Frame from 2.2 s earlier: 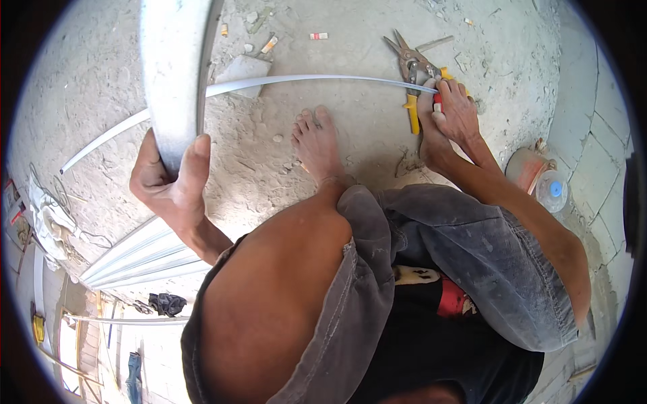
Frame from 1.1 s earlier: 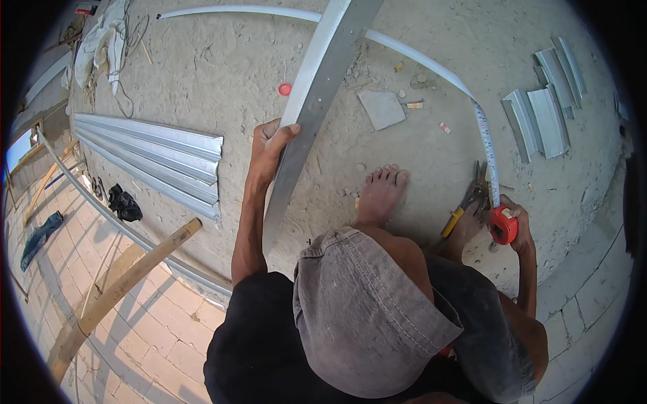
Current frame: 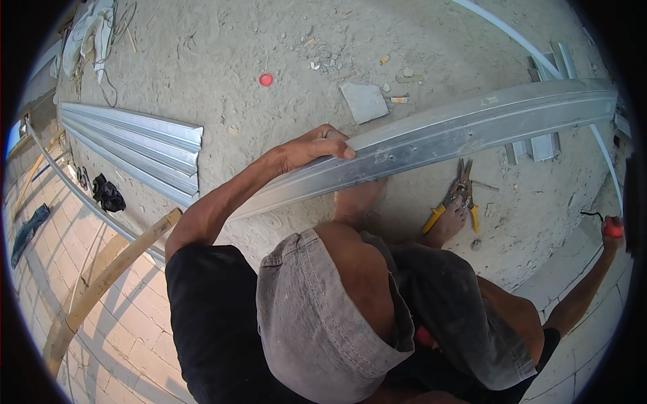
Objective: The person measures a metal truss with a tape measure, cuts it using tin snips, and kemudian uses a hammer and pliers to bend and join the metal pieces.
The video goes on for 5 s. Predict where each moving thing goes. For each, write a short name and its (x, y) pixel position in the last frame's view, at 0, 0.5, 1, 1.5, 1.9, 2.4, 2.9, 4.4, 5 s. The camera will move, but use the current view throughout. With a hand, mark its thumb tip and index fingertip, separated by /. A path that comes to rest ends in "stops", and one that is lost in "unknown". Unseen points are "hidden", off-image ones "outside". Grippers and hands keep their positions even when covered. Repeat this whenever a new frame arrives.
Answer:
long silver metal channel: (394, 146) (241, 99) (173, 84) (208, 97) (237, 123) (270, 123) (357, 118) (440, 141) (440, 136)
red tape measure: (613, 229) (591, 189) (562, 221) (511, 242) (502, 205) (494, 138) (456, 69) stops
left hand: (347, 155)/(349, 162) (215, 131)/(251, 122) (152, 90)/(177, 77) (188, 92)/(216, 88) (218, 135)/(246, 130) (249, 164)/(279, 156) (297, 170)/(314, 177) (437, 166)/(421, 142) (437, 160)/(418, 139)
right hand: (616, 219)/(611, 212) (595, 183)/(589, 177) (537, 181)/(528, 176) (514, 213)/(503, 210) (507, 191)/(500, 186) (493, 121)/(500, 115) (458, 74)/(471, 54) (465, 218)/(478, 207) (473, 218)/(475, 215)

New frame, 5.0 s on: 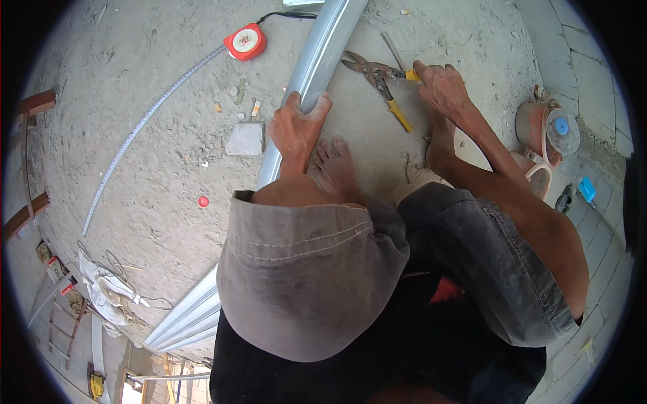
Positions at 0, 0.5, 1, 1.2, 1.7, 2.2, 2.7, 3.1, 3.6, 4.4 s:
long silver metal channel: (308, 81) (345, 76) (357, 66) (360, 69) (365, 65) (351, 66) (341, 80) (338, 82) (343, 75) (344, 87)
yellow-handled tin snips: (382, 77) (445, 78) (463, 69) (465, 79) (450, 106) (433, 111) (414, 108) (413, 110) (412, 102) (421, 90)
left hand: (329, 95)/(305, 102) (360, 83)/(335, 88) (370, 80)/(346, 80) (373, 82)/(349, 81) (371, 76)/(351, 85) (359, 87)/(342, 93) (364, 86)/(350, 93) (366, 86)/(353, 91) (371, 84)/(356, 87) (383, 79)/(354, 62)
right hand: (425, 78)/(425, 73) (476, 90)/(475, 88) (484, 80)/(487, 80) (492, 89)/(494, 90) (485, 125)/(483, 129) (469, 131)/(462, 134) (450, 127)/(440, 124) (453, 124)/(441, 123) (456, 112)/(452, 114) (466, 92)/(451, 91)

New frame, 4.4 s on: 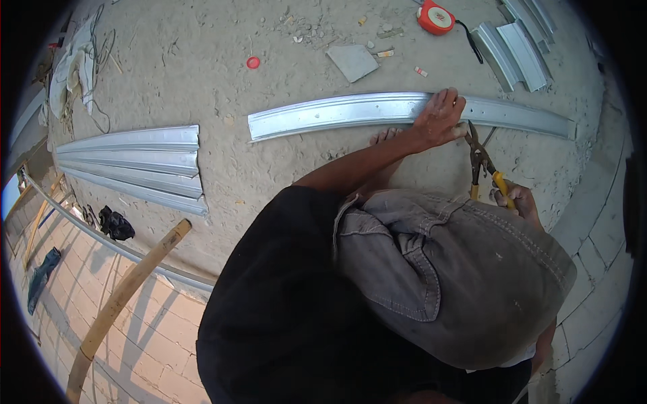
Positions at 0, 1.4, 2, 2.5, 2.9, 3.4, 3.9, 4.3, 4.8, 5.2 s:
long silver metal channel: (430, 107) (447, 108) (448, 113) (442, 127) (459, 146) (472, 138) (477, 135) (467, 132) (476, 137) (478, 146)
yellow-handled tin snips: (481, 162) (470, 170) (457, 162) (452, 167) (460, 179) (472, 176) (470, 173) stops
left hand: (461, 130)/(454, 101) (446, 128)/(444, 96) (434, 132)/(431, 102) (440, 150)/(433, 119) (454, 166)/(450, 135) (470, 162)/(456, 146) (472, 162)/(459, 144) (467, 159)/(453, 132) (474, 166)/(464, 131) (474, 174)/(469, 136)
right hand: (505, 190)/(495, 181) (474, 198)/(470, 195) (456, 186)/(450, 183) (453, 196)/(450, 181) (457, 204)/(461, 195) (470, 208)/(474, 199) (467, 203)/(474, 194) (464, 201)/(472, 191) (462, 200)/(473, 186) (457, 199)/(469, 186)

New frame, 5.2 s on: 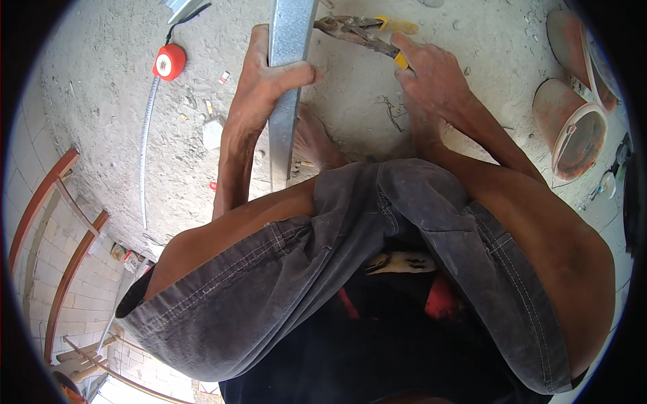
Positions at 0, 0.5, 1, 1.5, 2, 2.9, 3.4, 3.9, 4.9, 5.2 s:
long silver metal channel: (290, 42) (290, 53) (284, 41) (282, 41) (284, 40) (303, 33) (302, 35) (307, 30) (317, 26) (309, 22)
yellow-handled tin snips: (366, 35) (364, 35) (369, 25) (369, 25) (365, 22) (375, 22) (377, 32) (382, 23) (387, 22) (379, 18)
left hand: (316, 74)/(289, 40) (316, 84)/(289, 50) (301, 75)/(303, 47) (296, 75)/(303, 46) (301, 73)/(304, 44) (319, 61)/(310, 28) (313, 65)/(314, 40) (321, 63)/(319, 26) (328, 54)/(319, 30) (327, 50)/(316, 31)
right hand: (404, 67)/(396, 37) (400, 57)/(395, 34) (412, 51)/(406, 25) (407, 46)/(398, 3) (397, 40)/(386, 12) (405, 37)/(394, 19) (416, 50)/(410, 30) (407, 35)/(400, 11) (406, 42)/(401, 19) (401, 37)/(393, 11)

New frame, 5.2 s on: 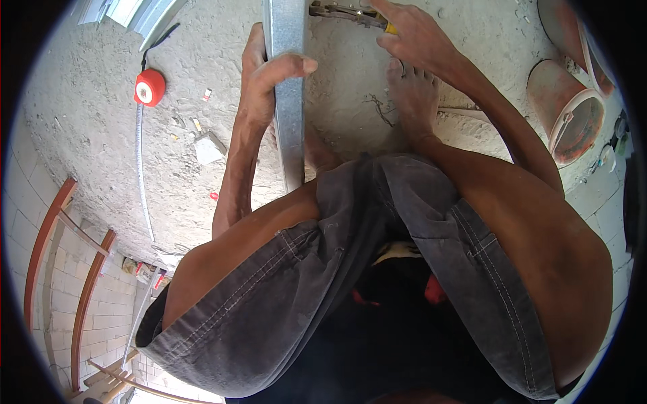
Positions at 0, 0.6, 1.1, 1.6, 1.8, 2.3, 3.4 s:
long silver metal channel: (284, 35) (286, 32) (284, 23) (278, 27) (248, 30) (173, 81) (175, 94)
yellow-handled tin snips: (359, 16) (358, 18) (361, 8) (351, 11) (343, 16) (404, 7) (404, 14)
left hand: (306, 67)/(293, 42) (304, 61)/(291, 38) (305, 60)/(301, 28) (294, 59)/(281, 32) (244, 50)/(263, 46) (133, 101)/(192, 79) (126, 99)/(215, 40)
right hand: (384, 35)/(373, 7) (383, 33)/(374, 13) (377, 26)/(370, 6) (380, 29)/(375, 12) (400, 32)/(404, 26) (442, 18)/(447, 25) (488, 100)/(483, 85)

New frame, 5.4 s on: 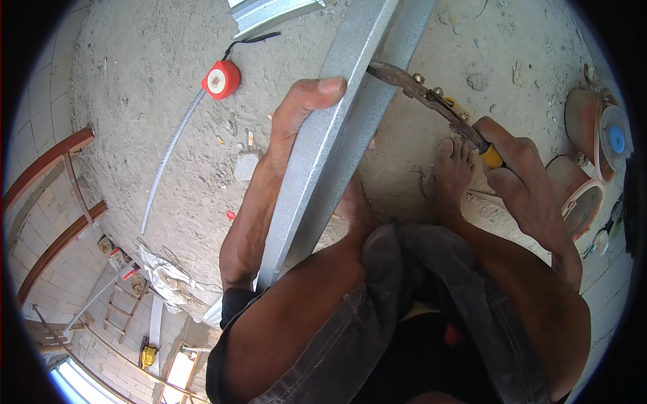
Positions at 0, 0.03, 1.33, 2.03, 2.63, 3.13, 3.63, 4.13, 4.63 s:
long silver metal channel: (344, 106) (344, 106) (351, 104) (347, 94) (337, 84) (333, 90) (327, 91) (326, 80) (325, 81)
yellow-handled tin snips: (441, 105) (441, 106) (423, 104) (415, 83) (406, 79) (406, 82) (406, 80) stops
left hand: (322, 80)/(373, 101) (323, 81)/(374, 102) (352, 91)/(367, 110) (364, 81)/(357, 93) (365, 72)/(347, 63) (366, 78)/(345, 62) (361, 87)/(326, 55) (353, 76)/(329, 41) (356, 83)/(322, 44)
right hand: (500, 177)/(483, 130) (500, 178)/(482, 132) (466, 154)/(455, 119) (449, 124)/(439, 92) (438, 113)/(435, 88) (436, 118)/(433, 90) (434, 114)/(424, 73) (432, 110)/(421, 69) (424, 106)/(417, 70)

